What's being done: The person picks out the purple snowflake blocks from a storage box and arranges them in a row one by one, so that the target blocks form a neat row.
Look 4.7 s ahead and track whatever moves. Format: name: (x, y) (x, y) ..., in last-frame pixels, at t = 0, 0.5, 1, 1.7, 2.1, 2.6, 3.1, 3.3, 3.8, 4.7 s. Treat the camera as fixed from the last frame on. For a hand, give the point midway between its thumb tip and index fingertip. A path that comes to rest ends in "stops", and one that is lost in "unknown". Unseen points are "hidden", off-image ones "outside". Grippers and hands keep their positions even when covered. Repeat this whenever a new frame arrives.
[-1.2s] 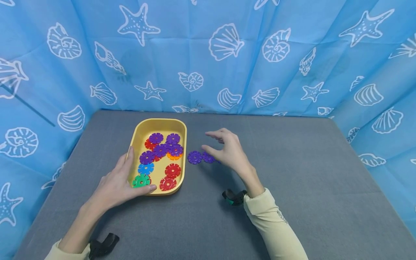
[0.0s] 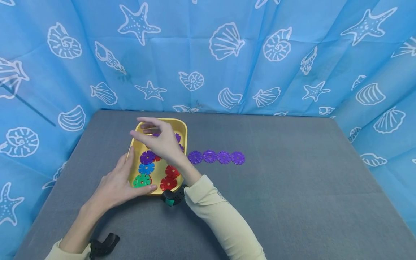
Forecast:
purple snowflake block: (148, 157) (148, 157) (148, 157) (146, 164) (145, 166) (144, 167) (145, 166) (145, 166) (143, 168) (140, 164)
right hand: (139, 127) (142, 152) (146, 157) (145, 165) (144, 168) (145, 169) (144, 169) (144, 169) (141, 170) (141, 165)

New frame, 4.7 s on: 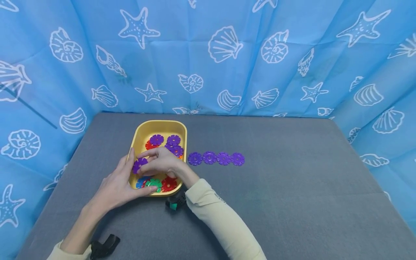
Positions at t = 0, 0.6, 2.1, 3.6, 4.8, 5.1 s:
purple snowflake block: (140, 165) (145, 159) (215, 151) (252, 157) stops
right hand: (141, 166) (146, 160) (218, 152) (254, 158) (254, 159) (249, 153)

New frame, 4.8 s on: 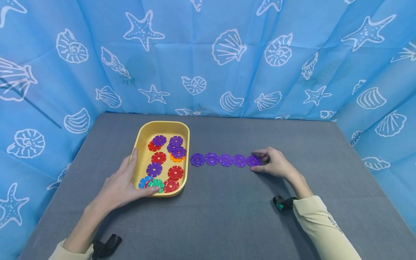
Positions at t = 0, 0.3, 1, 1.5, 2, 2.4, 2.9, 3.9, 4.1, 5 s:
right hand: (256, 161) (251, 155) (204, 140) (164, 154) (148, 165) (151, 169) (155, 172) (154, 174) (154, 173) (150, 173)

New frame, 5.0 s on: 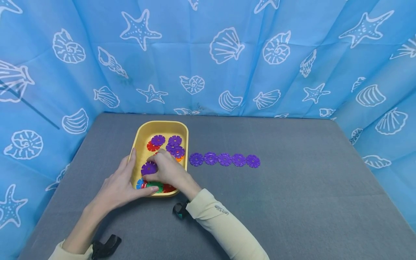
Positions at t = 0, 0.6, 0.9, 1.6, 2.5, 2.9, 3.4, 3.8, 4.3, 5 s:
purple snowflake block: (149, 169) (149, 161) (157, 156) (174, 152) (212, 148) (231, 151) (249, 152) (261, 155) (268, 161) (267, 162)
right hand: (149, 173) (149, 161) (157, 156) (174, 152) (212, 148) (232, 150) (251, 152) (262, 154) (268, 161) (269, 164)

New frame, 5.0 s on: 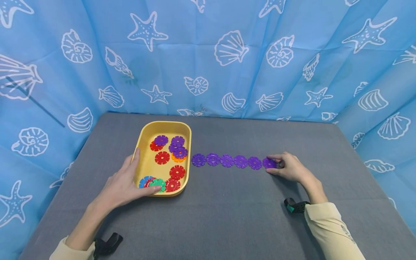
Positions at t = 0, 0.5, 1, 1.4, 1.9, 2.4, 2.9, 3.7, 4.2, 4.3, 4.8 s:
right hand: (271, 165) (270, 165) (269, 166) (268, 158) (254, 152) (228, 144) (186, 144) (180, 154) (177, 155) (177, 155) (176, 147)

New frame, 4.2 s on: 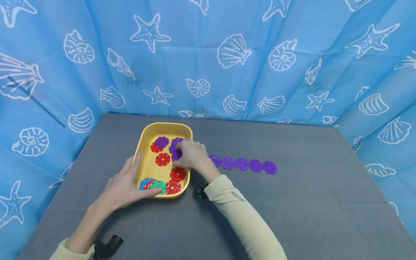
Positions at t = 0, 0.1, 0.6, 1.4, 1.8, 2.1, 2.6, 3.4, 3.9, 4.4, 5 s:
purple snowflake block: (177, 155) (177, 153) (179, 149) (196, 144) (215, 149) (229, 152) (254, 159) (284, 166) stops
right hand: (178, 157) (177, 156) (177, 149) (195, 143) (214, 148) (229, 151) (254, 157) (283, 165) stops

